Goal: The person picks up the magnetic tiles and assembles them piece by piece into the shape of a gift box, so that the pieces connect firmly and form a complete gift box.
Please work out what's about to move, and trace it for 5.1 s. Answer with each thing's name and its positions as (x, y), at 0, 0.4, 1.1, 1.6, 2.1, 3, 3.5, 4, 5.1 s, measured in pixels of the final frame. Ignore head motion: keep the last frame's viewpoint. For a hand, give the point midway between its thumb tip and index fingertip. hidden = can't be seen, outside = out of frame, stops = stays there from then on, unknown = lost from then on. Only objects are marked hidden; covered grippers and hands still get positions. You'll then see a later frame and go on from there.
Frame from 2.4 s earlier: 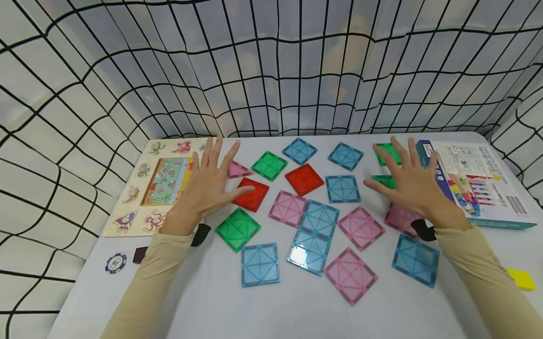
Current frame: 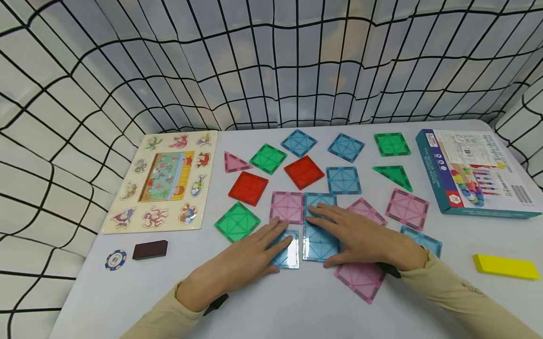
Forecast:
blue square magnetic tile: (282, 250) (287, 244) (287, 243) (287, 243) (287, 243) (287, 243) (281, 239) stops
pink square magnetic tile: (365, 216) (365, 216) (360, 221) (351, 208) (352, 207) (352, 207) (344, 203) stops
pink square magnetic tile: (361, 277) (361, 277) (361, 277) (361, 277) (361, 277) (359, 246) (351, 237) stops
pink square magnetic tile: (407, 209) (407, 209) (407, 209) (407, 209) (407, 209) (407, 209) (407, 209) (406, 209) (378, 203)
right hand: (304, 241) (305, 240) (346, 226) (338, 215) (339, 250) (341, 251) (346, 229) (382, 210) (377, 224)

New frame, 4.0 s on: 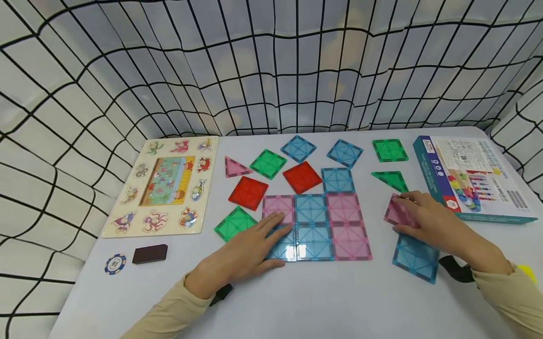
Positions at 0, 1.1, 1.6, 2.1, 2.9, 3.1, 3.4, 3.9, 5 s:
pink square magnetic tile: (403, 213) (376, 204) stops
blue square magnetic tile: (416, 257) (416, 257) (418, 251) (393, 242) (385, 244) stops
right hand: (381, 214) (376, 228) (394, 253) (375, 248) (296, 180) (289, 179) (293, 180) (311, 179) (318, 231)

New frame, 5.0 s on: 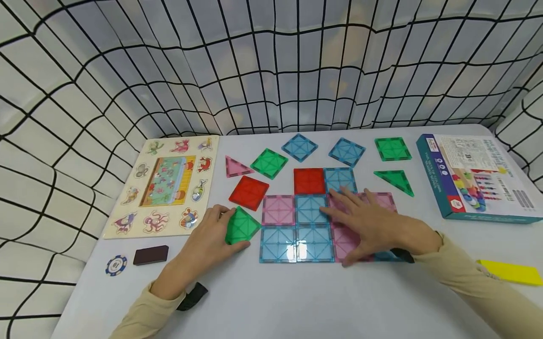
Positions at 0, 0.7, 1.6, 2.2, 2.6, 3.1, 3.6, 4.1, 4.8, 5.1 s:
green square magnetic tile: (240, 227) (236, 227) (315, 283) (316, 277) (331, 282) stops
red square magnetic tile: (249, 193) (249, 193) (249, 193) (249, 193) (250, 192) (248, 192) (242, 194) (337, 270) (356, 276) (355, 277)
left hand: (231, 226) (228, 226) (308, 278) (303, 275) (248, 197) (237, 193) (235, 195) (323, 270) (342, 281) (334, 278)

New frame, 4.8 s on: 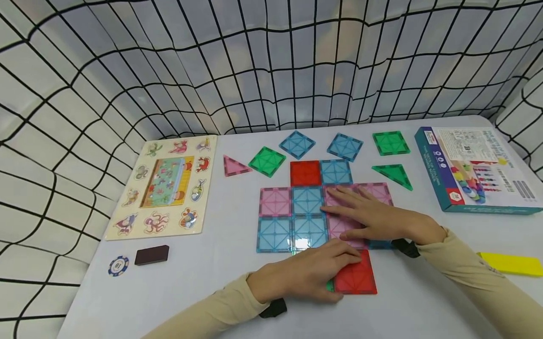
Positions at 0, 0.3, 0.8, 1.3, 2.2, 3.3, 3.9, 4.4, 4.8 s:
pink square magnetic tile: (275, 202) (275, 202) (275, 202) (275, 202) (276, 197) (280, 195) (281, 194) (289, 190) (289, 190)
blue square magnetic tile: (274, 234) (274, 234) (274, 234) (274, 234) (275, 231) (279, 230) (280, 229) (290, 226) (290, 226)
green square magnetic tile: (328, 285) (328, 285) (328, 285) (328, 285) (328, 285) (314, 272) (312, 248) stops
red square magnetic tile: (354, 272) (353, 272) (353, 273) (353, 273) (353, 273) (340, 290) hidden hidden hidden
left hand: (340, 277) (332, 274) (240, 203) (243, 201) (253, 200) (260, 199) (264, 197) (279, 193) (280, 194)

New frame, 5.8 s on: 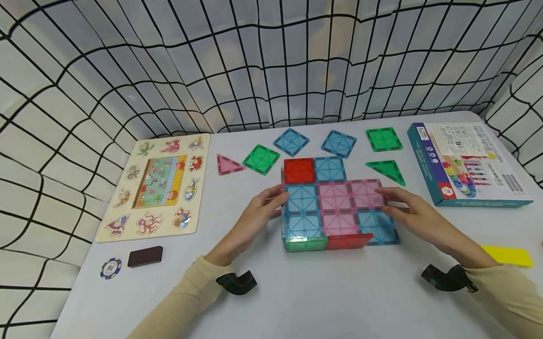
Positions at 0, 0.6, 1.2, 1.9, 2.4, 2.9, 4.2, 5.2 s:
pink square magnetic tile: (283, 187) (258, 188) (253, 187) (253, 187) (251, 193) stops
blue square magnetic tile: (302, 198) (278, 202) (273, 203) stops
blue square magnetic tile: (305, 227) (279, 231) (273, 232) stops
blue square magnetic tile: (284, 224) (257, 229) hidden hidden (248, 227) stops
pink square magnetic tile: (334, 196) (310, 198) (305, 200) stops
pink square magnetic tile: (340, 224) (314, 227) stops
blue square magnetic tile: (329, 169) (306, 170) stops
pink square magnetic tile: (367, 193) (342, 194) (337, 195) (338, 195) (337, 194) (329, 188) (322, 188) (322, 188)
blue square magnetic tile: (378, 227) (351, 227) (346, 228) (346, 227) (347, 227) (339, 221) (332, 219) (332, 219)
red square magnetic tile: (299, 170) (275, 173) (269, 175) stops
green square magnetic tile: (305, 244) (278, 249) (281, 250) (277, 250) hidden hidden (273, 252) (273, 252)
red square magnetic tile: (349, 241) (320, 243) stops
green square magnetic tile: (260, 159) (251, 156) stops
left hand: (274, 191) (248, 196) (273, 218) (263, 221) (288, 247) (289, 248) (230, 166) (238, 170)
right hand: (367, 198) (345, 195) (352, 185) (352, 185) (355, 182) (332, 183) (307, 151) (305, 161)

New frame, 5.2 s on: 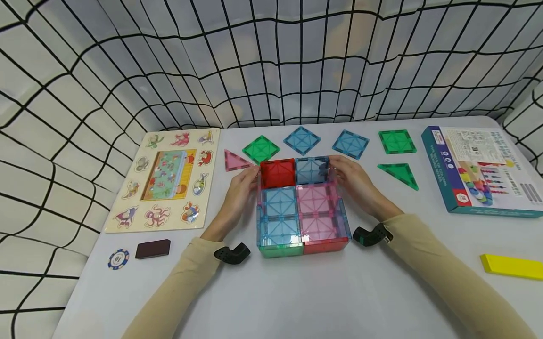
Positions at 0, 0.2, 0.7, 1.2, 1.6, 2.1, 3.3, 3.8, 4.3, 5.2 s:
blue square magnetic tile: (312, 170) (312, 174) (318, 178) stops
blue square magnetic tile: (342, 220) (342, 220) (346, 227) stops
blue square magnetic tile: (350, 144) (350, 144) (350, 144) (350, 144) (350, 144) (338, 140) (284, 189) stops
left hand: (249, 167) (251, 169) (256, 170) (260, 175) (259, 177) (257, 173) (258, 174) (259, 176) (257, 174) (255, 172)
right hand: (317, 160) (314, 167) (318, 169) (340, 147) (340, 146) (328, 143) (273, 189) (284, 171) (338, 143) (378, 141)

